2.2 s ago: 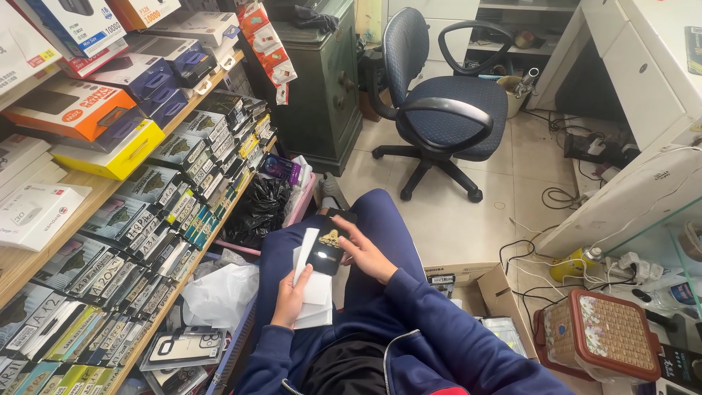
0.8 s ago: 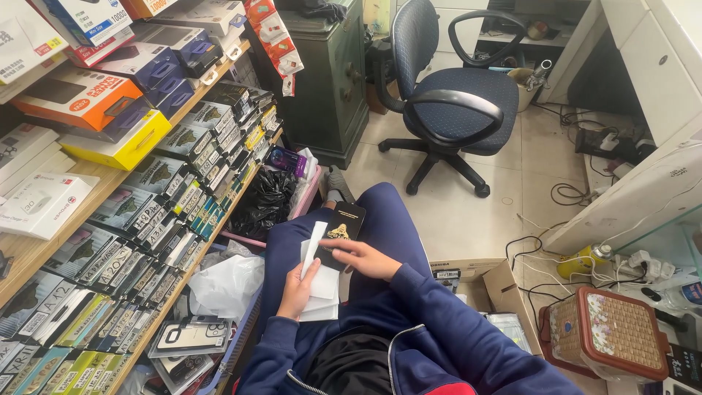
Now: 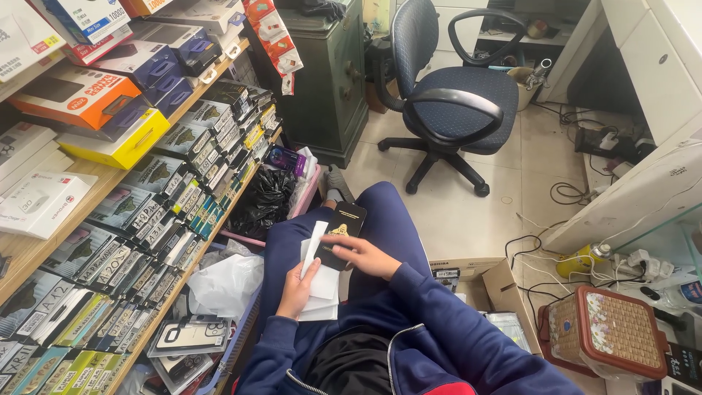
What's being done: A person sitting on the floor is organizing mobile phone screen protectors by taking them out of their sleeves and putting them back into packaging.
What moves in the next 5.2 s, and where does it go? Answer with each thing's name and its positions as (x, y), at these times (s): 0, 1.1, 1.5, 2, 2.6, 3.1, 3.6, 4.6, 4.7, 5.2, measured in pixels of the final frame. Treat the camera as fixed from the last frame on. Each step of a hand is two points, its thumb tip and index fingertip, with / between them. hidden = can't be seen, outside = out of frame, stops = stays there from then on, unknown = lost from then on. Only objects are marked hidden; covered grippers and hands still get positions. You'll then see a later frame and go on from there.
stack of white paper sleeves: (319, 313) (319, 311) (317, 304) (319, 313) (319, 312) (320, 311) (312, 279) (312, 252) stops
black screen protector with gold logo: (341, 234) (340, 234) (326, 227) (345, 238) (341, 233) (342, 234) (336, 245) (348, 221) stops
left hand: (318, 261)/(322, 273) (318, 258)/(322, 270) (309, 255)/(315, 266) (323, 257)/(328, 272) (319, 260)/(323, 272) (323, 255)/(326, 270) (316, 253)/(331, 257) stops
right hand: (333, 248)/(319, 239) (353, 224)/(353, 202) (331, 258)/(319, 265) (353, 222)/(357, 200) (332, 254)/(317, 245) (349, 226)/(358, 203) (338, 241)/(334, 237) (358, 222)/(355, 217) stops

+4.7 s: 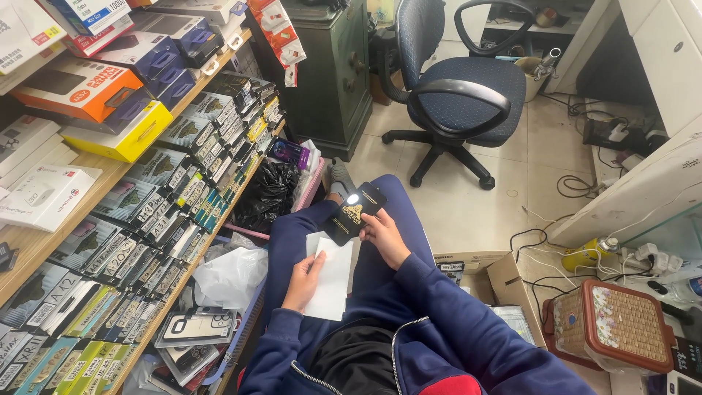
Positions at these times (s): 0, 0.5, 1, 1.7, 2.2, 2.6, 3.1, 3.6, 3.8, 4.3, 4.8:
stack of white paper sleeves: (315, 244) (315, 242) (315, 242) (311, 242) (311, 242) (310, 242) (312, 242) (310, 240) (310, 239) (323, 274) (327, 278)
black screen protector with gold logo: (353, 214) (350, 219) (353, 211) (355, 206) (350, 208) (346, 219) (340, 229) hidden hidden hidden hidden
white paper sleeve: (331, 279) (330, 283) (332, 283) (330, 276) (330, 277) (330, 278) (331, 280) (327, 279) (327, 279) (357, 236) (491, 259)
right hand: (364, 215)/(360, 211) (359, 217)/(355, 213) (362, 213)/(359, 209) (363, 209)/(360, 203) (359, 213)/(356, 207) (358, 218)/(355, 220) (347, 236)/(349, 201) (340, 249)/(333, 238) (339, 250)/(332, 239) (371, 215)/(372, 200) (514, 250)/(516, 249)

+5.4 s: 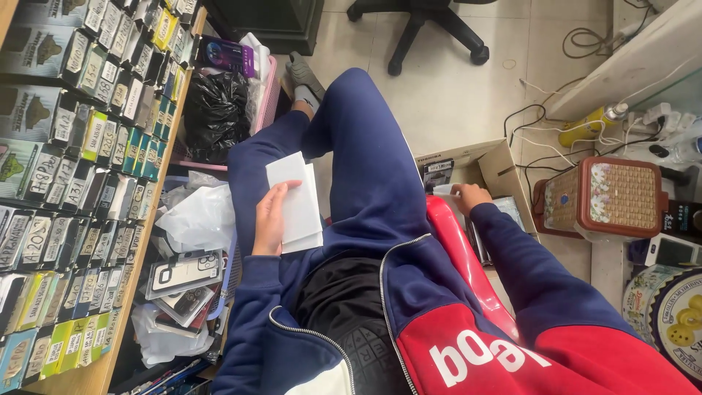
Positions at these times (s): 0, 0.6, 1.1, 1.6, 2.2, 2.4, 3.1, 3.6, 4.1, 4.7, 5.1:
stack of white paper sleeves: (298, 213) (298, 213) (298, 217) (301, 240) (292, 238) (298, 238) (280, 208) (272, 186) (297, 241) (292, 234) (294, 233)
black screen protector with gold logo: hidden hidden hidden hidden hidden hidden hidden (305, 140) (324, 126) (300, 156) (293, 155)
white paper sleeve: (295, 197) (293, 196) (293, 198) (298, 199) (304, 187) (300, 187) (301, 209) (301, 206) (290, 202) (295, 219) (293, 219)
left hand: (283, 186)/(299, 181) (286, 196)/(298, 184) (287, 199)/(300, 187) (293, 197)/(291, 182) (286, 191)/(275, 170) (283, 188)/(285, 178) (300, 192)/(300, 190) (292, 187)/(299, 193) (280, 186)/(291, 188) (284, 185)/(296, 198) (280, 185)/(291, 191)
right hand: (454, 198)/(453, 195) (451, 161)/(450, 157) (297, 138)/(290, 130) (301, 164)/(300, 149) (304, 153)/(302, 136) (305, 152)/(302, 136) (296, 168)/(299, 174) (303, 138)/(312, 151) (345, 98)/(333, 107) (309, 137)/(301, 110) (285, 187)/(269, 183)

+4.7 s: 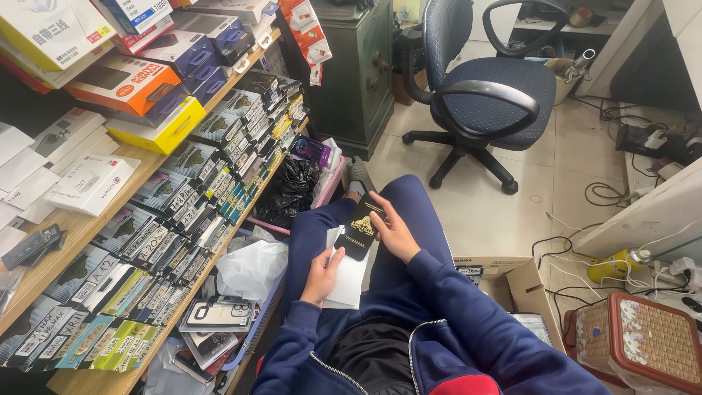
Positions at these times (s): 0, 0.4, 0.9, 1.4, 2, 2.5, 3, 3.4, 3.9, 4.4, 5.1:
black screen protector with gold logo: (362, 226) (360, 223) (359, 223) (363, 228) (363, 229) (354, 222) (351, 222) (348, 221) (353, 224) (357, 225) (359, 226)
right hand: (373, 214)/(372, 193) (350, 245)/(336, 240) (350, 244)/(339, 229) (369, 218)/(368, 196) (370, 216)/(371, 193) (350, 237)/(336, 235) (355, 229)/(341, 223) (350, 240)/(339, 243) (362, 221)/(352, 206) (368, 217)/(361, 203) (358, 228)/(349, 215)

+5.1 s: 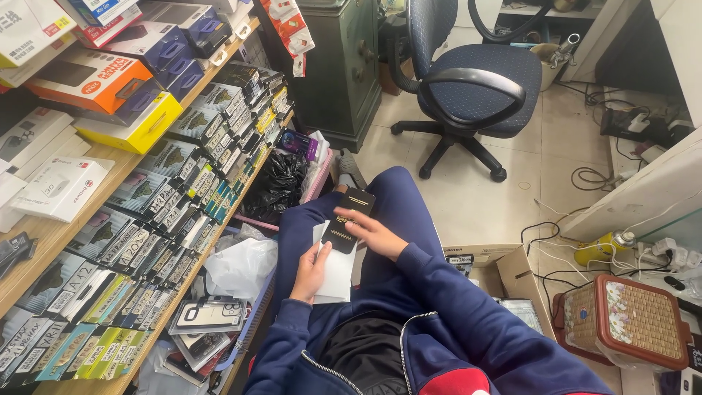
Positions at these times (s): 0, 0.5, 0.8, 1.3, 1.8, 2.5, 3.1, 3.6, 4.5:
right hand: (347, 223)/(337, 209) (340, 247)/(325, 236) (349, 220)/(341, 201) (339, 242)/(324, 236) (353, 215)/(347, 198) (342, 231)/(328, 221) (339, 246)/(323, 234) (358, 210)/(359, 187) (352, 215)/(358, 186)

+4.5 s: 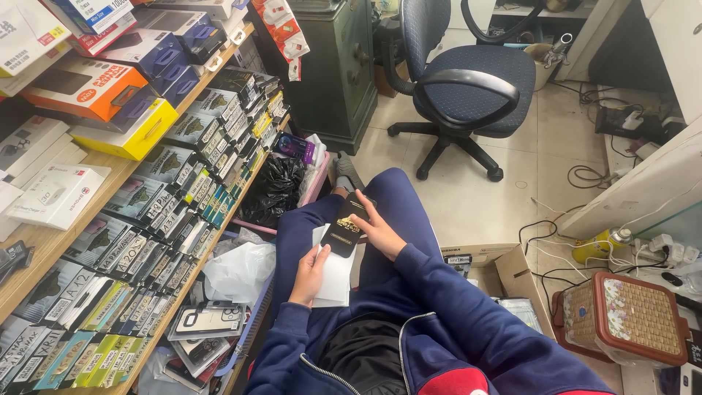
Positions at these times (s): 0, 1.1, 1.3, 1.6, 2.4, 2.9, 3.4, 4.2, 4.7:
stack of white paper sleeves: (331, 294) (327, 299) (330, 301) (312, 239) (313, 236) (317, 236) (311, 235) (331, 262) (332, 263)
black screen protector with gold logo: (349, 224) (339, 216) (340, 217) (335, 229) (347, 206) (346, 223) (334, 228) hidden hidden
white paper sleeve: (336, 275) (339, 269) (340, 270) (336, 280) (335, 268) (337, 273) (333, 269) (451, 201) (463, 286)
left hand: (329, 243)/(337, 253) (335, 244)/(340, 251) (332, 242)/(340, 244) (323, 237)/(330, 238) (320, 240)/(334, 245) (334, 244)/(342, 251) (321, 241)/(333, 251) (317, 243)/(333, 240) (320, 245)/(334, 242)
right hand: (349, 217)/(354, 188) (350, 219)/(351, 203) (352, 218)/(350, 206) (347, 228)/(343, 222) (360, 212)/(362, 208) (356, 219)/(356, 191) (346, 233)/(338, 223) (479, 188)/(477, 185) (474, 276)/(475, 272)

